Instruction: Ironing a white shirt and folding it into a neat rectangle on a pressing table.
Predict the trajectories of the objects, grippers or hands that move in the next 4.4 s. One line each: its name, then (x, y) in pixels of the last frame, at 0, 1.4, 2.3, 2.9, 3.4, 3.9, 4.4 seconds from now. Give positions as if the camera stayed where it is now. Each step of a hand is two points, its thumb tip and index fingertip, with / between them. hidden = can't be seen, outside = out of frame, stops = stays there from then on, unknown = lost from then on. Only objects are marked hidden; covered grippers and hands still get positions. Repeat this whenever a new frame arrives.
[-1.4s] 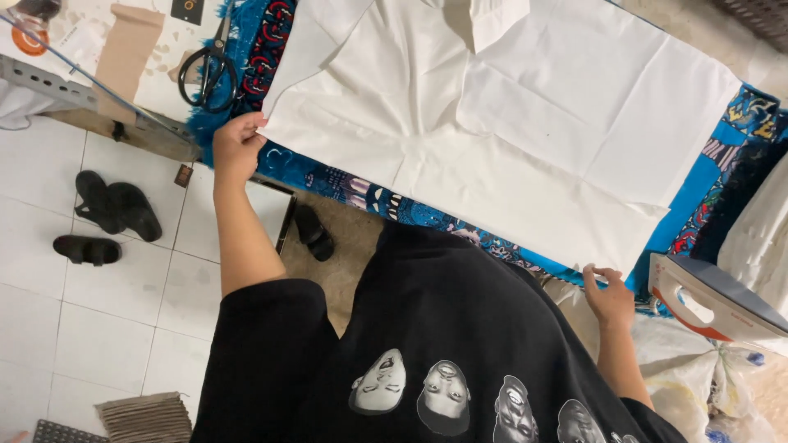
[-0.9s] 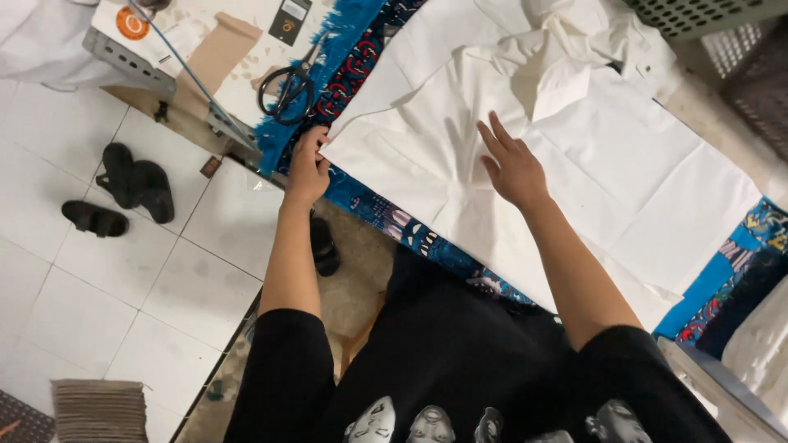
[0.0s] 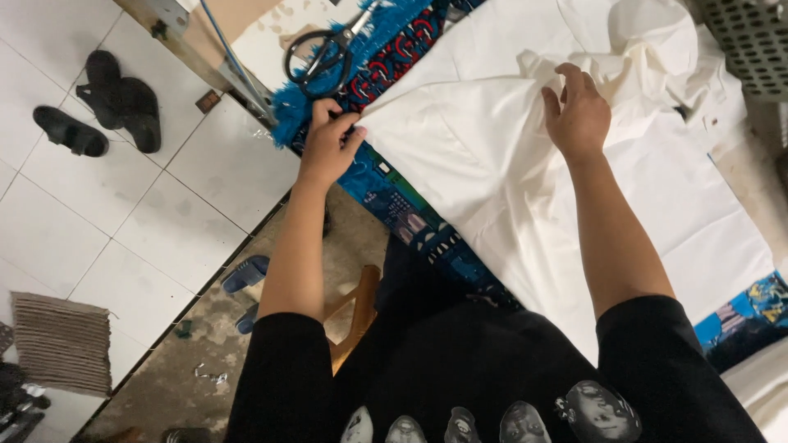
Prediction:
white shirt: (566, 154) (580, 183) stops
left hand: (364, 131)/(359, 121) (426, 177)/(424, 138) (485, 233)/(503, 210) (545, 308)/(572, 306) (535, 310)/(563, 303) (517, 305)/(542, 291) (491, 289)/(525, 281)
right hand: (547, 88)/(559, 72) (580, 347)/(617, 355) (572, 330)/(610, 327) (593, 400)/(612, 411) (599, 435)/(627, 442) (471, 356)/(475, 349) (504, 315)/(496, 316)

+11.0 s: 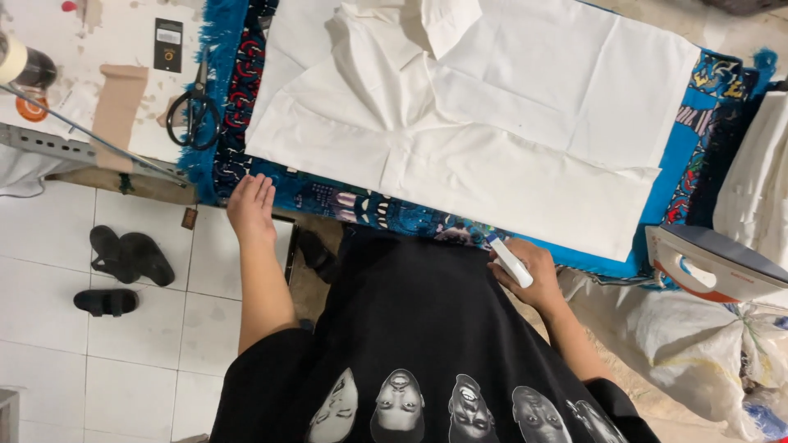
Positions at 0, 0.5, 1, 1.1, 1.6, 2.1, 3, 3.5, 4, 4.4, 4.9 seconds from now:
white shirt: (468, 111) (458, 109) (459, 109) (458, 108) (462, 109) (465, 102) (464, 92) stops
white and orange iron: (714, 268) (714, 268) (714, 268) (714, 268) (714, 268) (714, 268) (714, 268) (714, 268) (714, 268) (714, 268) (624, 243)
white spray bottle with blue nozzle: (510, 263) (420, 250) (396, 251) (394, 246) (384, 249) (478, 298) (545, 311) (764, 333) outside (782, 288) (782, 288)
left hand: (253, 178)/(247, 177) (253, 151)/(245, 151) (247, 146)/(245, 146) (247, 146)/(244, 146) (251, 147)/(246, 146) (252, 149)/(246, 146) (269, 173)/(252, 164) (460, 213)/(469, 188) (473, 218)/(483, 192) (472, 223)/(482, 200) (456, 199)/(461, 172)
right hand: (488, 264)/(492, 254) (395, 251)/(399, 235) (367, 250)/(372, 239) (365, 247)/(372, 236) (359, 246)/(364, 237) (463, 277)/(476, 279) (539, 303)/(545, 294) outside outside (723, 306)/(745, 299) (630, 261)/(643, 253)

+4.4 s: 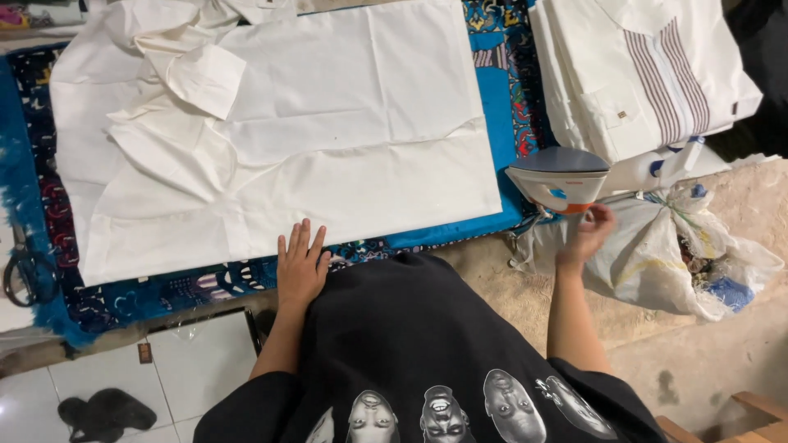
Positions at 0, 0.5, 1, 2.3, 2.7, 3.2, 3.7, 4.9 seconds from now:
white shirt: (277, 135) (277, 135) (277, 135) (277, 135) (277, 135) (277, 135) (277, 135) (258, 141)
white and orange iron: (560, 181) (487, 200) (329, 221) (458, 210) (336, 212) (474, 180) (388, 209) (309, 232)
left hand: (331, 251)/(327, 226) (301, 237)/(292, 211) (296, 228)/(279, 198) (289, 227)/(274, 197) (269, 184)/(274, 159) (271, 183)/(272, 158) (344, 146)/(342, 142) (105, 284)/(95, 286)
right hand: (586, 219)/(606, 203) (490, 217)/(499, 204) (327, 237)/(344, 229) (450, 208)/(459, 211) (337, 229)/(352, 215) (462, 183)/(473, 185) (386, 222)/(401, 215) (301, 250)/(310, 232)

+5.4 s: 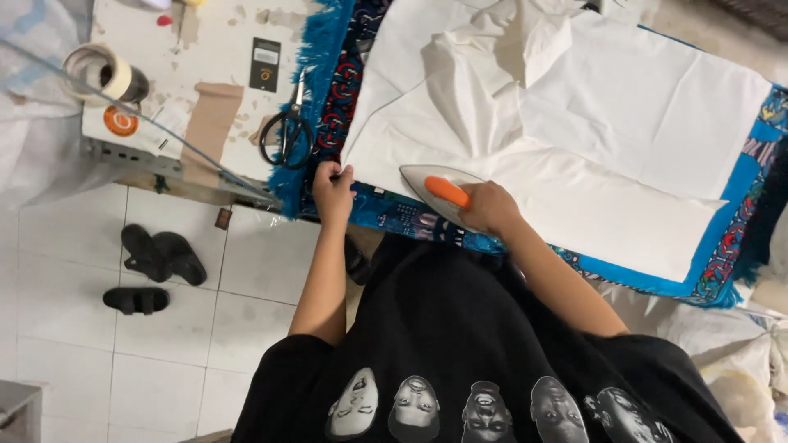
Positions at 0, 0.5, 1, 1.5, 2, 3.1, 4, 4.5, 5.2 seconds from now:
white shirt: (548, 129) (536, 118) (525, 122) (519, 117) (523, 112) (531, 122) (540, 127) (542, 124) (542, 121)
white and orange iron: (446, 196) (488, 201) (418, 197) (380, 197) (477, 216) (473, 227) (523, 215) (528, 229) (393, 197)
left hand: (348, 168)/(341, 171) (344, 167)/(331, 168) (341, 170)/(326, 171) (309, 178)/(301, 178) (349, 178)/(339, 171) (344, 176)/(340, 175) (345, 171)/(344, 173) (343, 169)/(344, 172) (320, 173)/(323, 172)
right hand: (462, 216)/(460, 202) (500, 219)/(506, 200) (432, 212)/(441, 200) (405, 214)/(407, 202) (490, 230)/(497, 215) (491, 246)/(489, 233) (533, 237)/(540, 230) (538, 247)/(542, 237) (408, 217)/(411, 207)

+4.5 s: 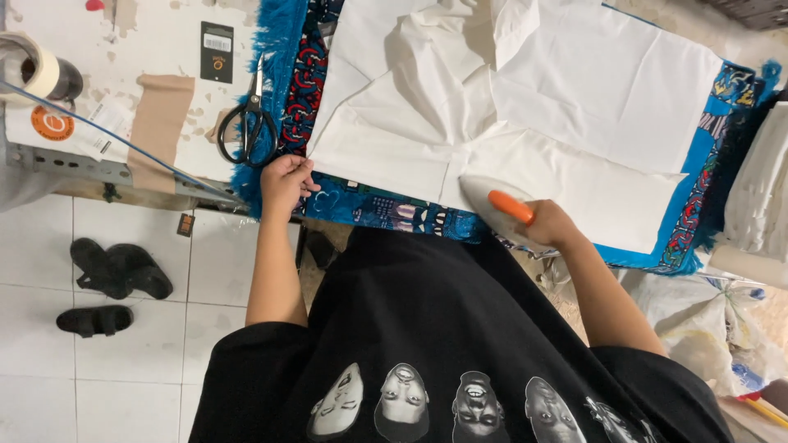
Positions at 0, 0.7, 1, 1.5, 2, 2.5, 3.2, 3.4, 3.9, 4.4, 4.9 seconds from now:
white shirt: (511, 105) (510, 102) (510, 102) (510, 102) (510, 102) (510, 102) (510, 102) (510, 102) (510, 102) (510, 102) (514, 78)
white and orange iron: (505, 212) (367, 188) (378, 204) (341, 218) (539, 201) (664, 238) (759, 217) (746, 231) (742, 236) stops
left hand: (311, 162)/(312, 165) (286, 168)/(289, 166) (288, 200)/(291, 200) (248, 233)/(271, 239) (434, 201)/(425, 170) (444, 206)/(417, 177) (508, 224)/(505, 190) (505, 222)/(497, 188) (423, 169)/(392, 147) (339, 135)/(310, 119) (341, 135)/(308, 120)
right hand: (515, 229)/(518, 219) (383, 208)/(385, 198) (397, 220)/(398, 210) (359, 228)/(360, 216) (535, 216)/(537, 206) (658, 239)/(658, 243) (747, 219)/(750, 223) (725, 226)/(728, 230) (670, 246)/(711, 267) (546, 185)/(545, 192) (572, 16)/(570, 5)

